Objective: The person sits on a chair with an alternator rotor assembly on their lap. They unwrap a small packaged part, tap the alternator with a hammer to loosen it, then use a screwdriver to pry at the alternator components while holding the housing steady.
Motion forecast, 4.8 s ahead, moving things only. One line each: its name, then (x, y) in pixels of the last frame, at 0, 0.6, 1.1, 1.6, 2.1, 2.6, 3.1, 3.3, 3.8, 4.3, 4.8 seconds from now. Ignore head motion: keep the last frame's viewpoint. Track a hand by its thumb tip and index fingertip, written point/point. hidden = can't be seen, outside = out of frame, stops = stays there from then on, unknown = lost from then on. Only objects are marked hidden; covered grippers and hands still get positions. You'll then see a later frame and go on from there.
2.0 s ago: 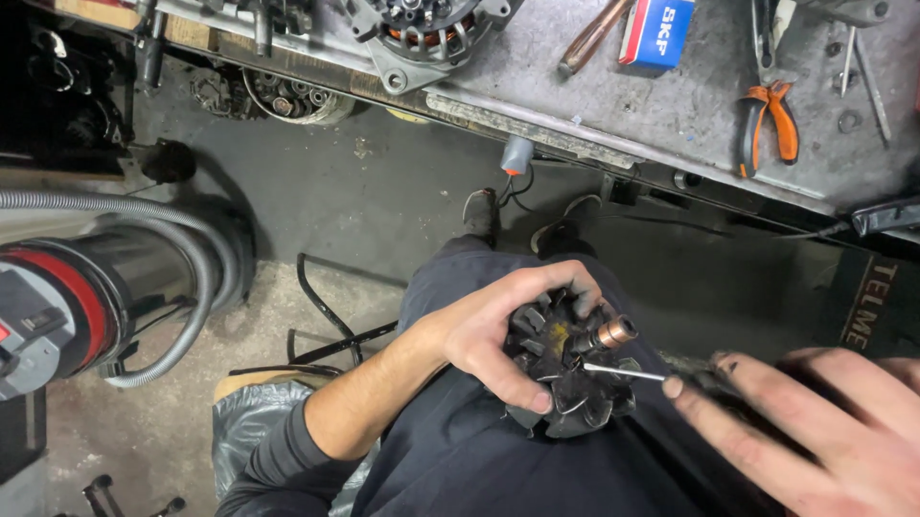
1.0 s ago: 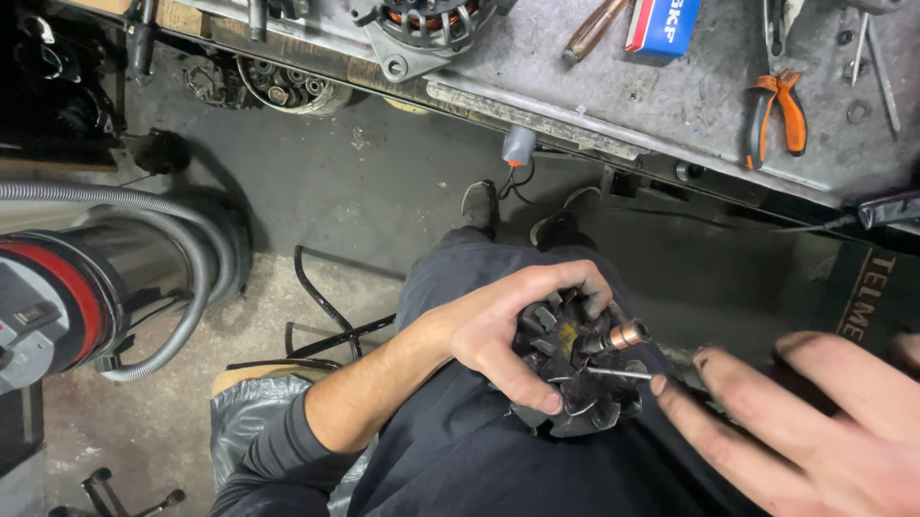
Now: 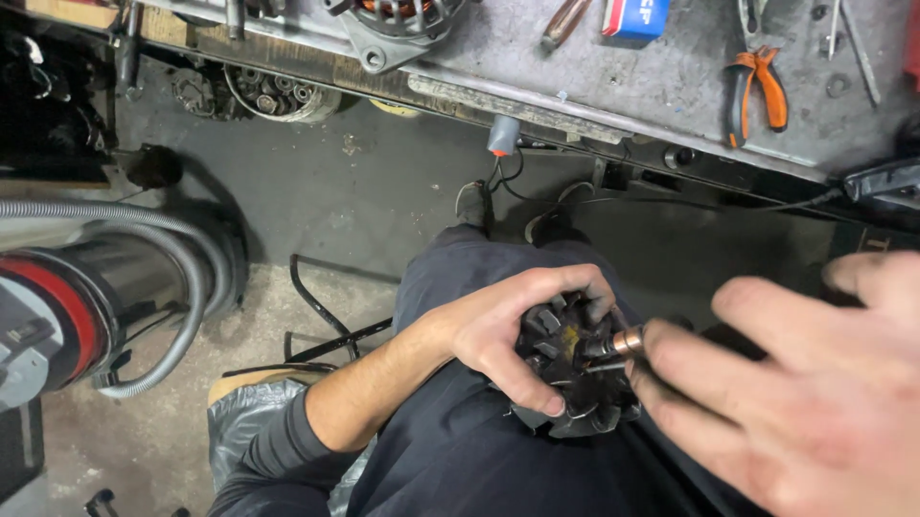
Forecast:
dark alternator rotor with copper slip rings: (574, 363) (574, 362) (583, 361) (586, 361) (583, 356) (581, 355) (577, 353) (582, 355) (583, 350) stops
black-handled screwdriver: (622, 365) (634, 384) (655, 375) (656, 362) (651, 358) (629, 359) (668, 381) (660, 385) (642, 397) (655, 419) (654, 396)
left hand: (553, 412)/(606, 333) (555, 403)/(587, 328) (554, 414)/(603, 323) (558, 409)/(611, 320) (557, 406)/(605, 321) (556, 400)/(594, 324) (543, 401)/(586, 313) (547, 409)/(588, 316) (547, 408)/(589, 315) (552, 401)/(589, 310) (548, 396)/(587, 305)
right hand: (716, 427)/(645, 366) (792, 397)/(695, 392) (758, 453)/(676, 382) (767, 411)/(665, 364) (767, 429)/(664, 366) (716, 417)/(665, 368) (766, 438)/(682, 383) (746, 439)/(677, 390) (719, 478)/(656, 412) (726, 459)/(650, 426) (697, 443)/(649, 396)

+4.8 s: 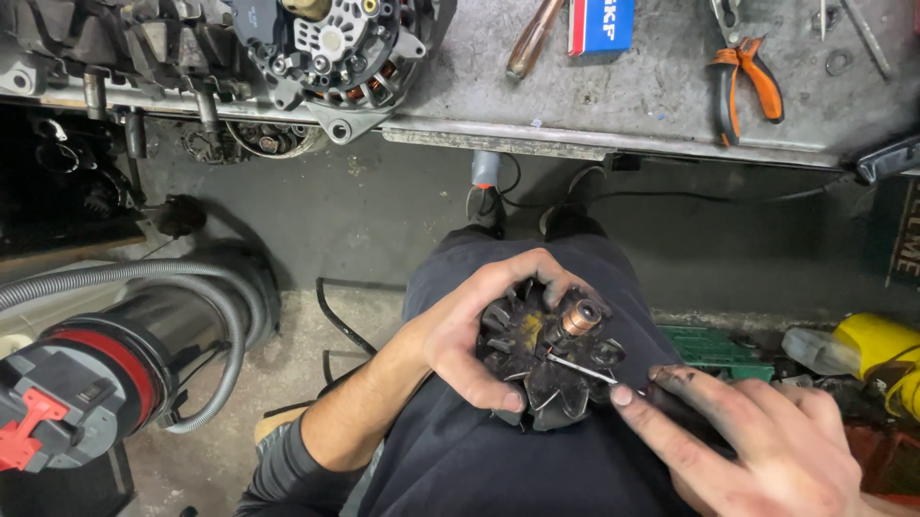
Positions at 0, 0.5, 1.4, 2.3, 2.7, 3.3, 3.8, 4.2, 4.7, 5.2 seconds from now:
dark alternator rotor with copper slip rings: (549, 353) (547, 348) (545, 347) (547, 344) (545, 347) (544, 346) (554, 363) (544, 373) stops
black-handled screwdriver: (638, 392) (637, 388) (643, 390) (645, 385) (668, 380) (639, 379) (726, 360) (680, 344) (675, 331) (659, 338)
left hand: (515, 410)/(549, 313) (515, 398)/(546, 307) (517, 397)/(549, 305) (518, 390)/(549, 302) (516, 394)/(547, 304) (516, 395)/(542, 303) (551, 409)/(576, 288) (536, 419)/(613, 295) (536, 415)/(608, 314) (529, 421)/(602, 318)
right hand: (687, 436)/(631, 394) (675, 442)/(632, 389) (699, 410)/(633, 385) (695, 411)/(633, 372) (718, 435)/(649, 374) (693, 431)/(632, 374) (737, 379)/(751, 316) (700, 366)/(682, 319) (694, 341)/(681, 313) (679, 345)/(663, 320)

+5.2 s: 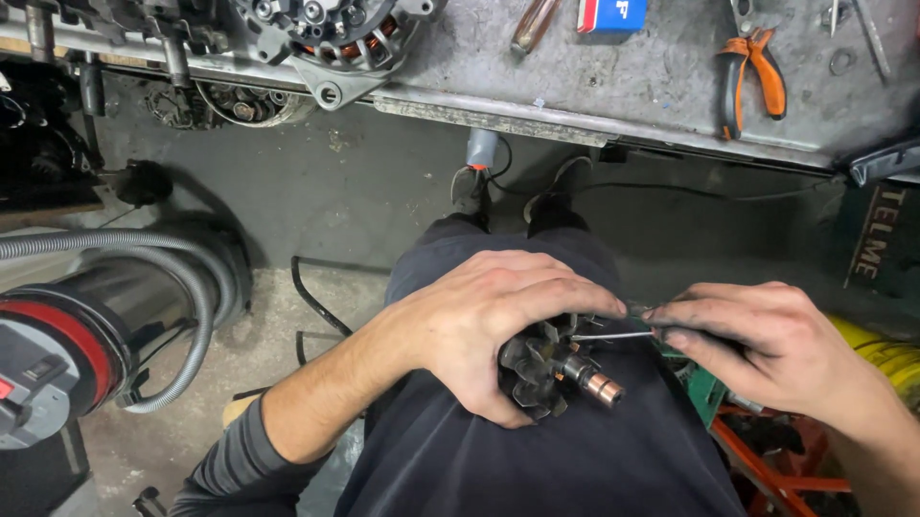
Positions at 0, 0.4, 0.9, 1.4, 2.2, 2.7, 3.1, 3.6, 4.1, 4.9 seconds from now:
dark alternator rotor with copper slip rings: (543, 366) (547, 368) (548, 365) (548, 366) (549, 367) (550, 366) (531, 374) (591, 268) (649, 349) (604, 320)
black-handled screwdriver: (658, 333) (665, 347) (658, 345) (649, 354) (641, 363) (679, 360) (651, 357) (659, 260) (723, 364) (717, 386)
left hand: (528, 411)/(611, 310) (531, 413)/(618, 320) (536, 406)/(607, 317) (536, 406)/(608, 318) (537, 405)/(612, 320) (533, 407)/(609, 325) (528, 411)/(568, 340) (653, 344)/(567, 223) (582, 235)/(674, 221) (584, 249)/(604, 254)
right hand: (678, 341)/(664, 315) (697, 381)/(679, 346) (672, 363)/(660, 327) (702, 399)/(665, 358) (712, 424)/(659, 361) (709, 403)/(677, 356) (684, 390)/(663, 345) (625, 264)/(683, 223) (677, 362)/(707, 316) (732, 414)/(733, 359)

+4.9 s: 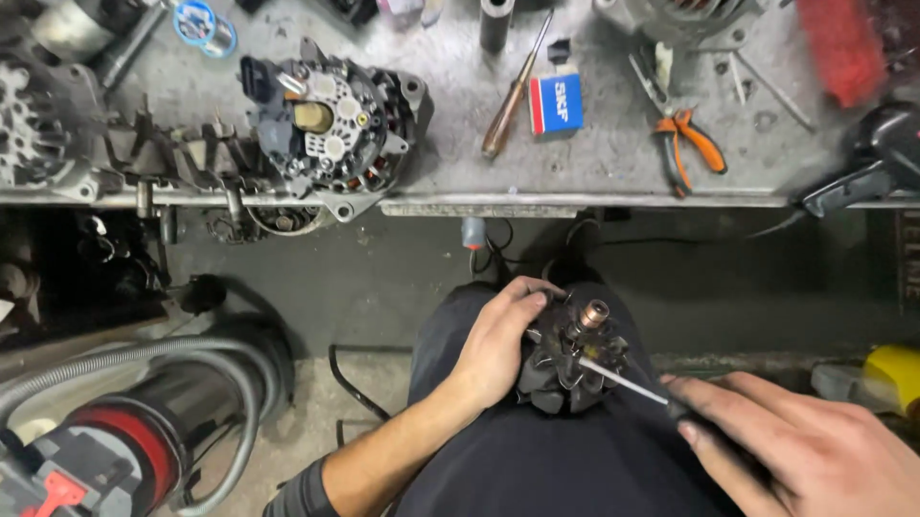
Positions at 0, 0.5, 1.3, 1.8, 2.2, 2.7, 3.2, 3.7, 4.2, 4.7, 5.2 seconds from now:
black-handled screwdriver: (676, 406) (660, 386) (650, 373) (653, 381) (661, 360) (653, 355) (645, 351) (656, 348) (647, 347) (644, 350) (637, 351)
right hand: (694, 432)/(684, 380) (679, 411)/(665, 364) (690, 420)/(658, 367) (709, 430)/(660, 372) (751, 425)/(666, 352) (738, 429)/(658, 343) (733, 417)/(656, 341) (743, 409)/(660, 333) (740, 405)/(654, 330) (739, 402)/(649, 333) (721, 412)/(651, 346)

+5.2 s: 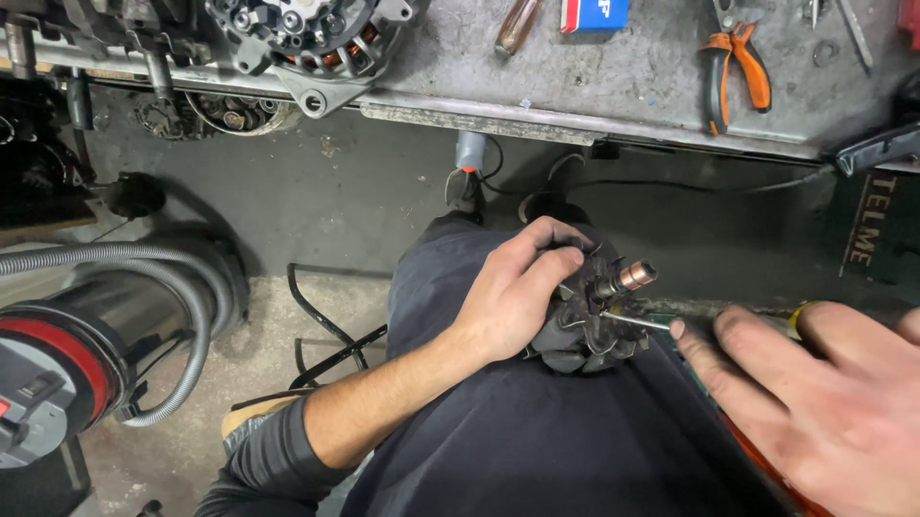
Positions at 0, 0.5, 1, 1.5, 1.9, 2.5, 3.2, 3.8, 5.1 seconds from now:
black-handled screwdriver: (671, 329) (715, 353) (705, 382) (689, 387) (689, 390) (683, 395) (689, 393) (684, 372) (677, 359)
left hand: (573, 256)/(586, 248) (581, 275)/(597, 259) (575, 274)/(594, 256) (577, 277)/(594, 256) (578, 280)/(598, 256) (578, 279)/(596, 257) (576, 278)/(596, 258) (567, 276)/(589, 257) (565, 272)/(587, 256)
right hand: (760, 405)/(691, 326) (768, 396)/(729, 331) (730, 402)/(710, 362) (719, 398)/(699, 370) (721, 403)/(692, 375) (717, 412)/(690, 381) (710, 413)/(693, 379) (689, 404)/(692, 355) (683, 396)/(686, 348)

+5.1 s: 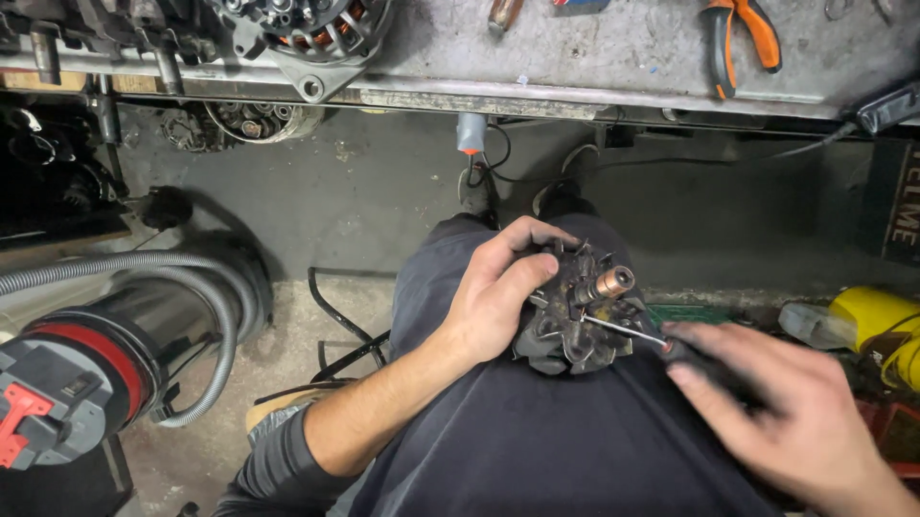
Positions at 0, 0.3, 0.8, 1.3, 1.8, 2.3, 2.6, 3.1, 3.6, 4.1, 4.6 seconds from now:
black-handled screwdriver: (670, 345) (667, 346) (658, 342) (650, 339) (649, 334) (677, 322) (679, 346) (666, 344) (678, 345) (678, 344) (681, 351)
right hand: (678, 382)/(678, 333) (670, 375)/(682, 328) (661, 369)/(672, 326) (663, 368)/(654, 325) (642, 354)/(662, 324) (671, 327)/(705, 313) (689, 374)/(697, 329) (675, 373)/(679, 329) (687, 370)/(696, 321) (692, 375)/(690, 323) (692, 378)/(695, 329)

